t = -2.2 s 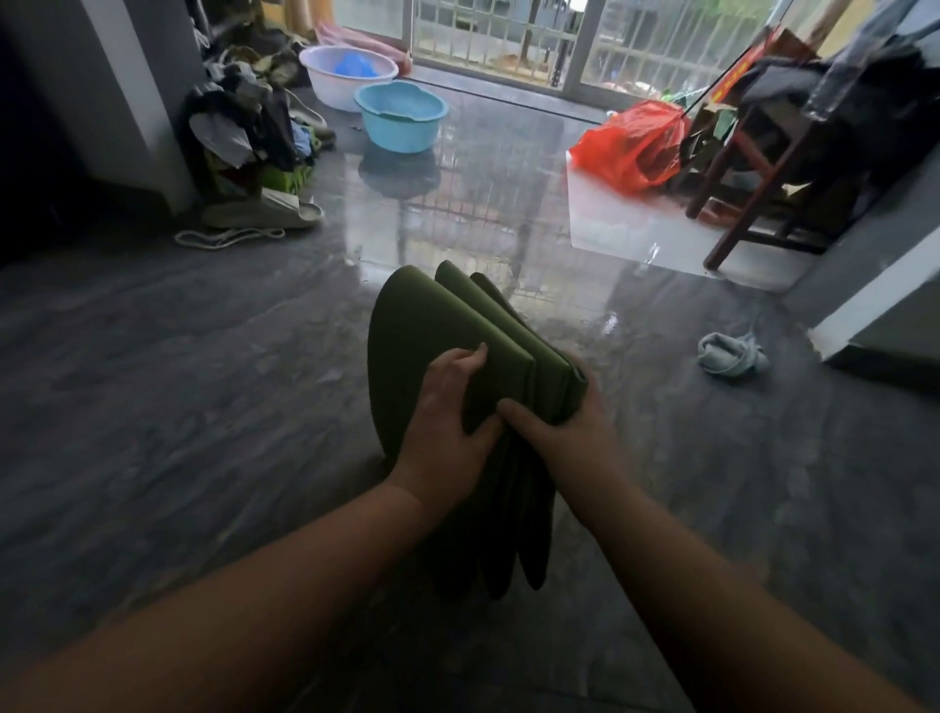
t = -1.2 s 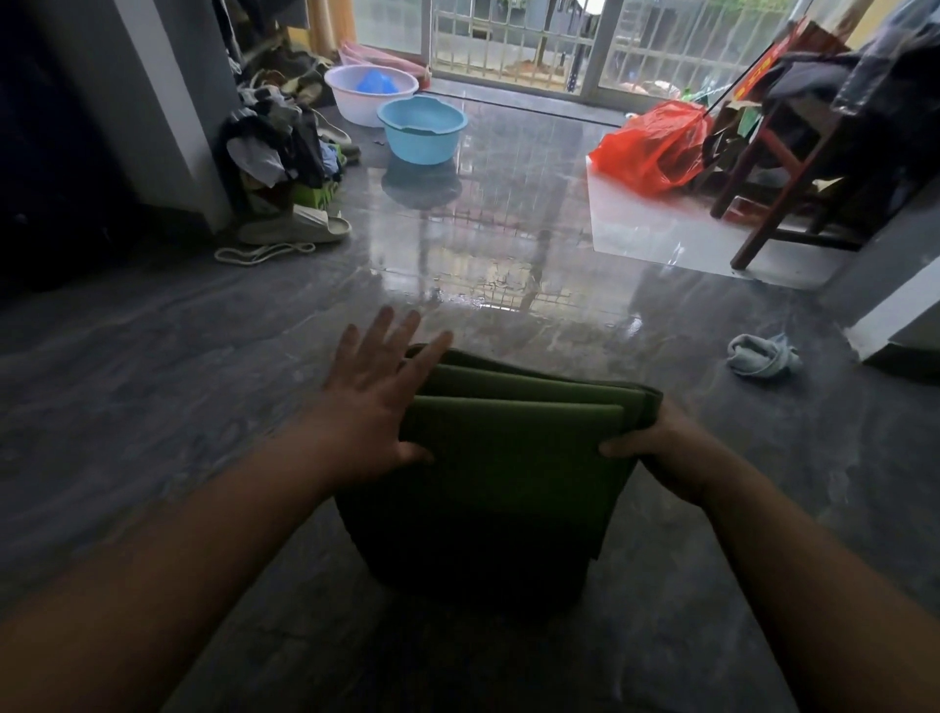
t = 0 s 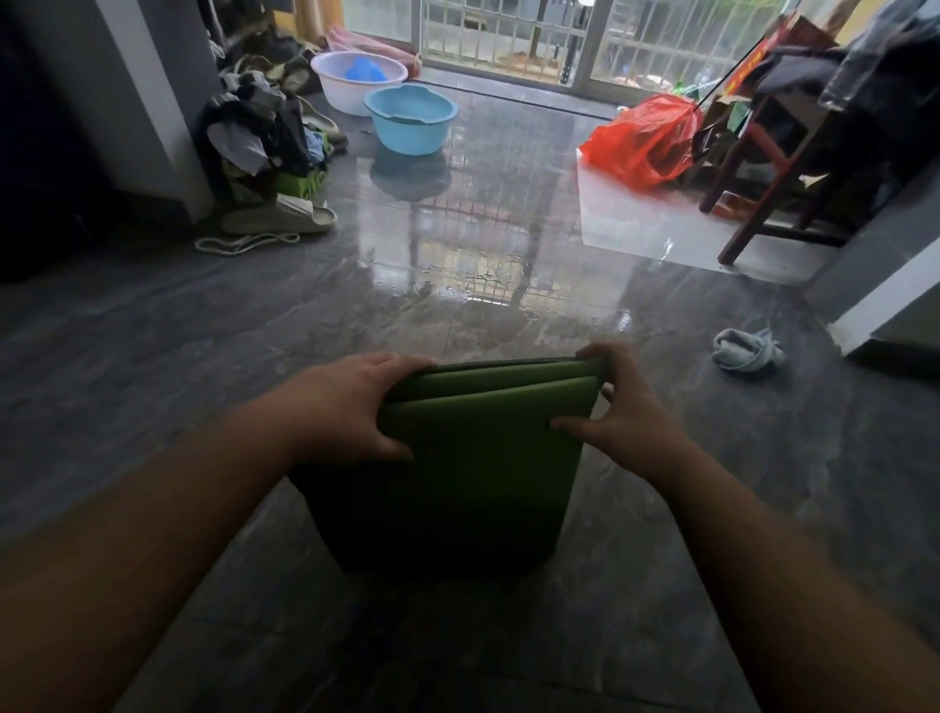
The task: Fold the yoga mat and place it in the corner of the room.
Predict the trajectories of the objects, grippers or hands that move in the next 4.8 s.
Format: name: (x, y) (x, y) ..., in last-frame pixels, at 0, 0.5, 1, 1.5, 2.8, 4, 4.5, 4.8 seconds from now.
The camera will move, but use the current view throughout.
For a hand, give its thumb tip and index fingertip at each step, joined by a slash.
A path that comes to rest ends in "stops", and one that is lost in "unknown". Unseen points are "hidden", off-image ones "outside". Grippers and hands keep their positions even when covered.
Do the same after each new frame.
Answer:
green yoga mat: (455, 468) (456, 463) (461, 463) (463, 464) (541, 508) (523, 569) (524, 574) (524, 578)
left hand: (410, 454)/(439, 355) (388, 421)/(370, 350) (332, 338)/(360, 334) (344, 350)/(372, 364) (414, 518)/(427, 529) (424, 657)/(390, 655) (412, 638)/(401, 660) (420, 656)/(403, 675)
right hand: (555, 424)/(578, 357) (565, 422)/(600, 353) (596, 410)/(582, 349) (615, 379)/(592, 365) (659, 562)/(640, 564) (622, 680)/(626, 673) (626, 687)/(634, 622) outside/(602, 621)

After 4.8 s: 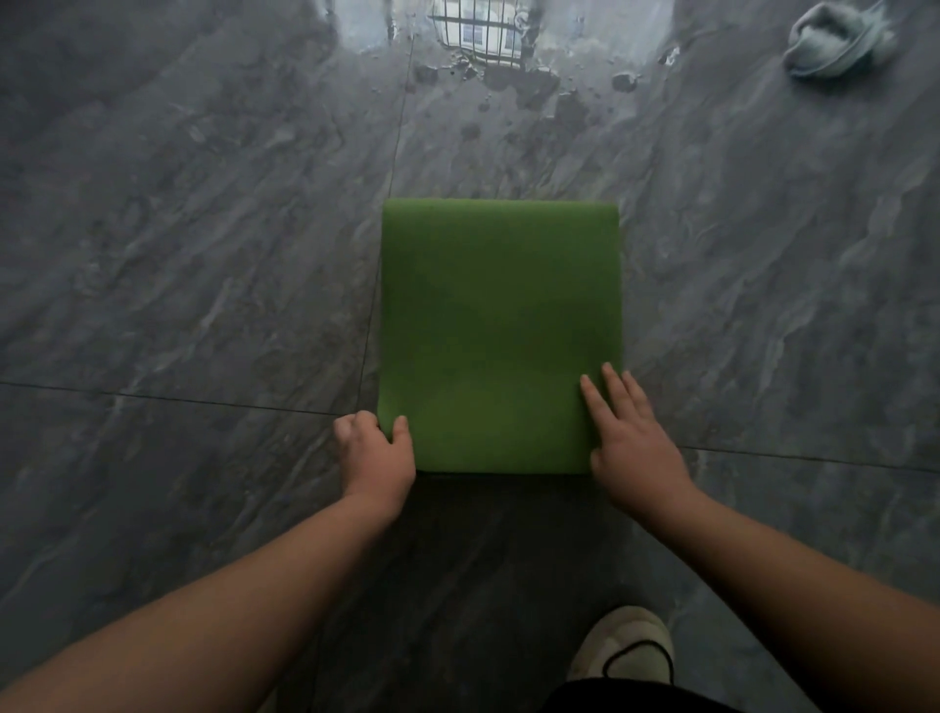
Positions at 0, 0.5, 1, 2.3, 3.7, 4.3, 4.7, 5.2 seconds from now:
green yoga mat: (499, 337) (503, 334) (503, 334) (503, 334) (503, 343) (460, 262) hidden hidden
left hand: (398, 416)/(383, 432) (499, 362)/(490, 304) (510, 374)/(486, 313) (481, 278)/(458, 224) (435, 328)/(398, 359) (339, 251)/(277, 291) unknown
right hand: (606, 451)/(590, 375) (603, 449)/(586, 380) (539, 344)/(551, 276) (546, 326)/(553, 276) (562, 349)/(587, 361) (601, 333)/(608, 340) unknown

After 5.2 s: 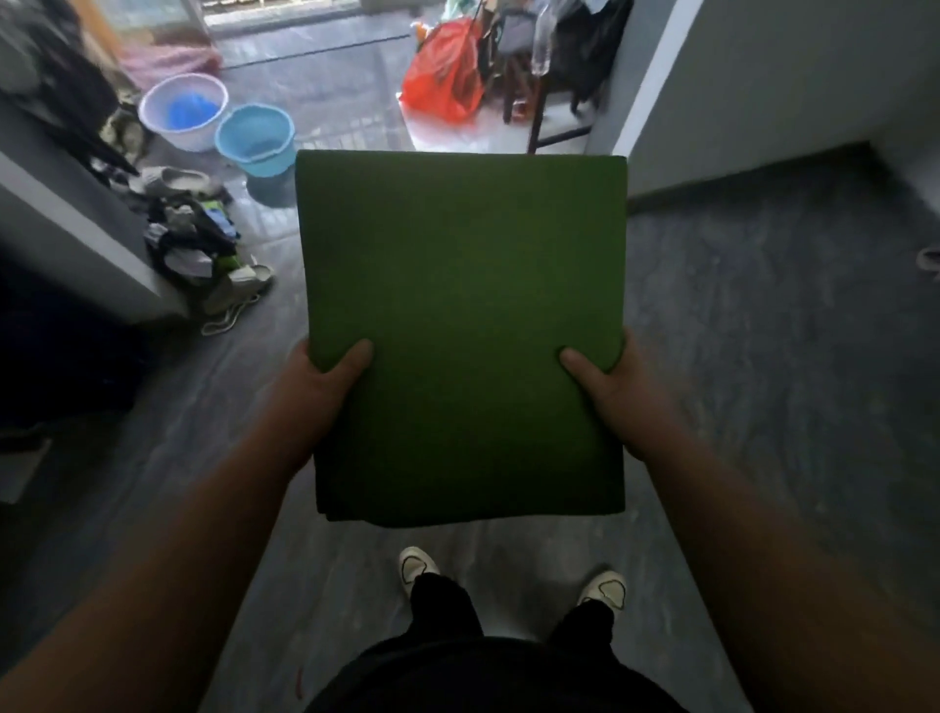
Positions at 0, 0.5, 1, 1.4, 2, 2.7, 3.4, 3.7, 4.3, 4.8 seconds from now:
green yoga mat: (467, 335) outside outside outside outside outside outside outside outside outside
left hand: (367, 339)/(352, 328) (896, 330)/(864, 302) outside outside outside outside outside outside outside outside
right hand: (561, 349)/(588, 326) outside outside outside outside outside outside outside outside outside

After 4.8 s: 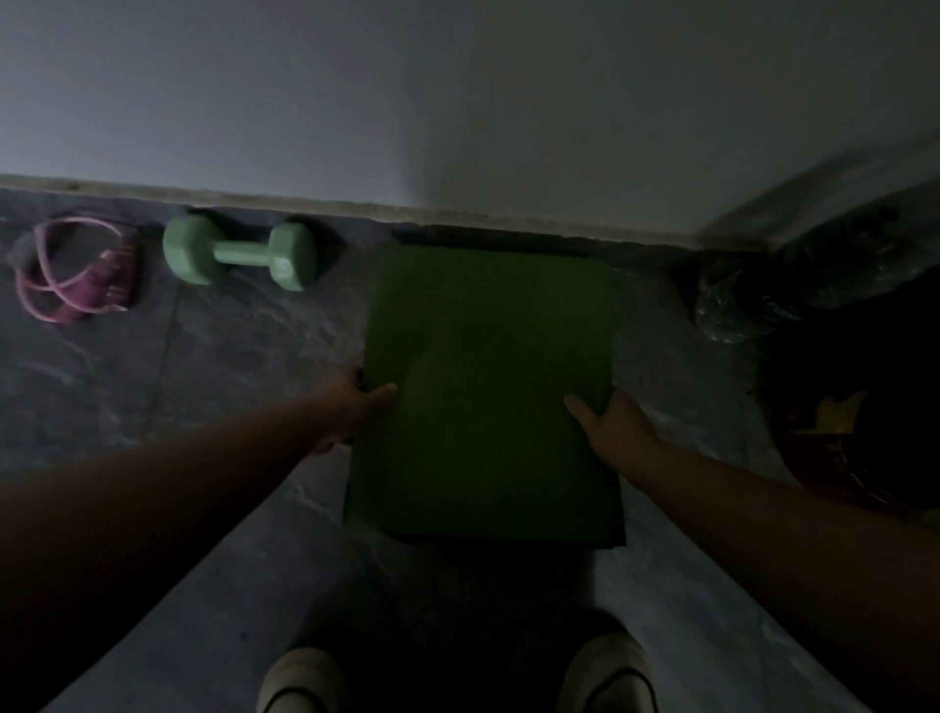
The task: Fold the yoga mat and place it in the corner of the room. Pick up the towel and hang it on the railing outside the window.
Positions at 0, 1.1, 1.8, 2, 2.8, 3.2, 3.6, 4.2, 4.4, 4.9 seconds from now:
left hand: (399, 382)/(382, 372) (403, 384)/(433, 273) (410, 511)/(432, 389) (405, 512)/(428, 390) unknown
right hand: (561, 395)/(602, 384) (552, 385)/(550, 292) (577, 518)/(556, 412) (576, 516)/(558, 414) unknown

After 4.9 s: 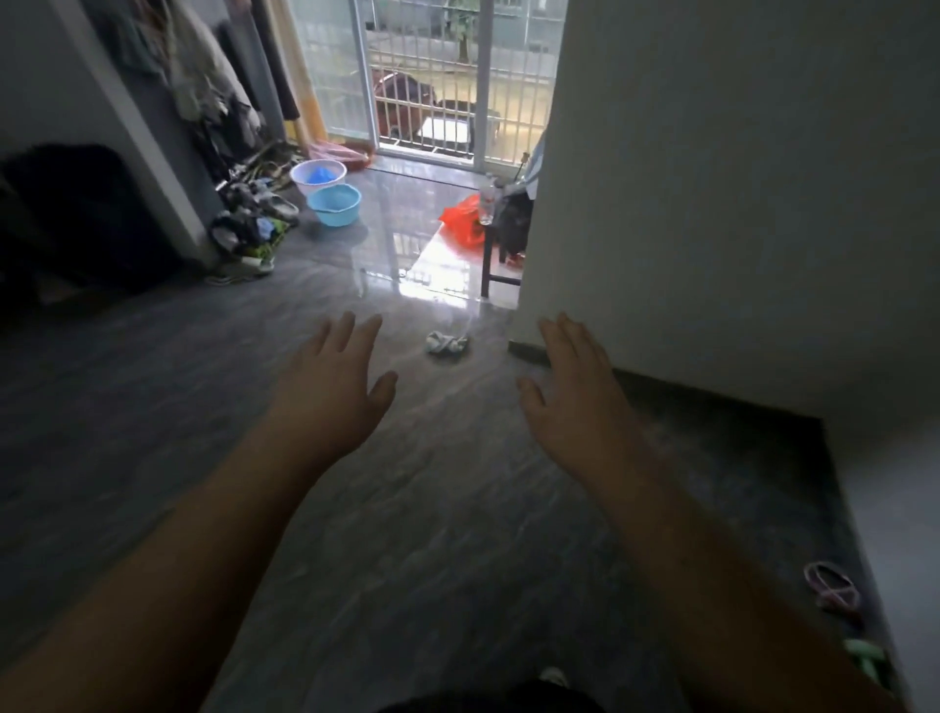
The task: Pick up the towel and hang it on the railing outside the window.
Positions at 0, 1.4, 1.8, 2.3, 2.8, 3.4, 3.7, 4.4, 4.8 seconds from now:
light blue cartoon-print towel: (446, 343) (446, 343) (446, 343) (446, 343) (442, 343) (430, 254) (406, 148) (368, 18) (362, 6)
left hand: (394, 373)/(373, 312) (394, 197)/(386, 187) (411, 231)/(410, 221) (431, 334)/(430, 324) (432, 349)/(436, 345) (417, 258)/(421, 253) (389, 145)/(393, 137) outside outside
right hand: (524, 373)/(546, 315) (446, 187)/(453, 176) (449, 227)/(453, 219) (450, 333)/(447, 324) (450, 346)/(444, 343) (439, 259)/(437, 253) (417, 150)/(415, 143) outside outside

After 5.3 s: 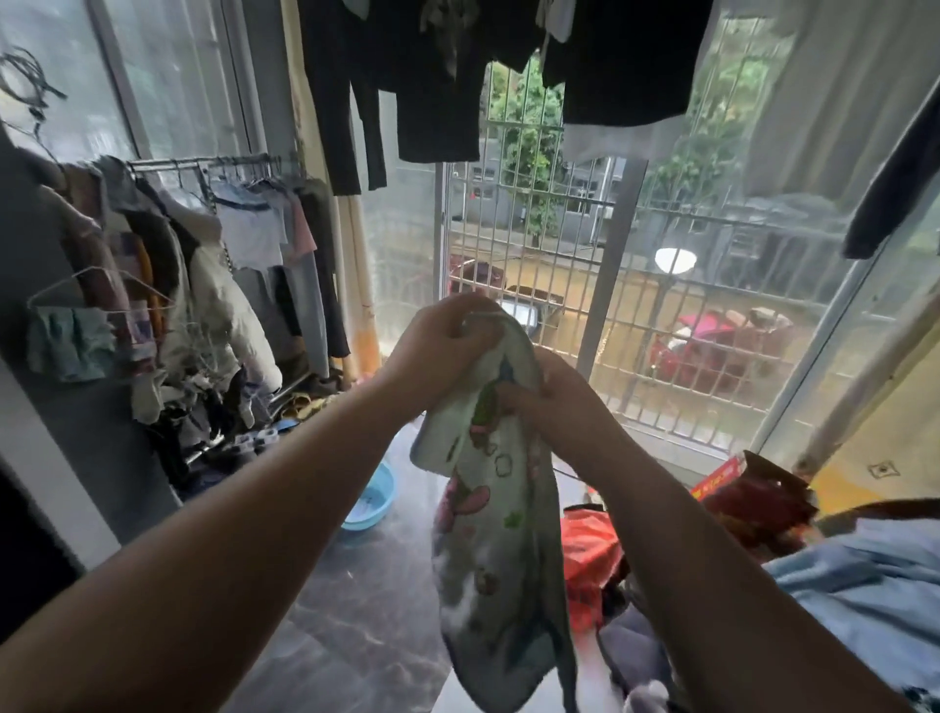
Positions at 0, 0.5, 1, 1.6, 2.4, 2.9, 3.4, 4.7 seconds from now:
light blue cartoon-print towel: (496, 500) (476, 305) (454, 255) (497, 220) (512, 189) (531, 188) (555, 181) (555, 199)
left hand: (491, 320)/(507, 312) (446, 295)/(440, 299) (436, 237)/(441, 237) (468, 162)/(469, 166) (499, 134)/(499, 136) (519, 146)/(519, 146) (538, 145)/(536, 151) (545, 184)/(546, 182)
right hand: (494, 389)/(493, 375) (483, 250)/(475, 249) (480, 195)/(473, 192) (522, 168)/(518, 173) (543, 157)/(544, 157) (556, 156)/(557, 157) (578, 155)/(578, 157) (576, 187)/(578, 187)

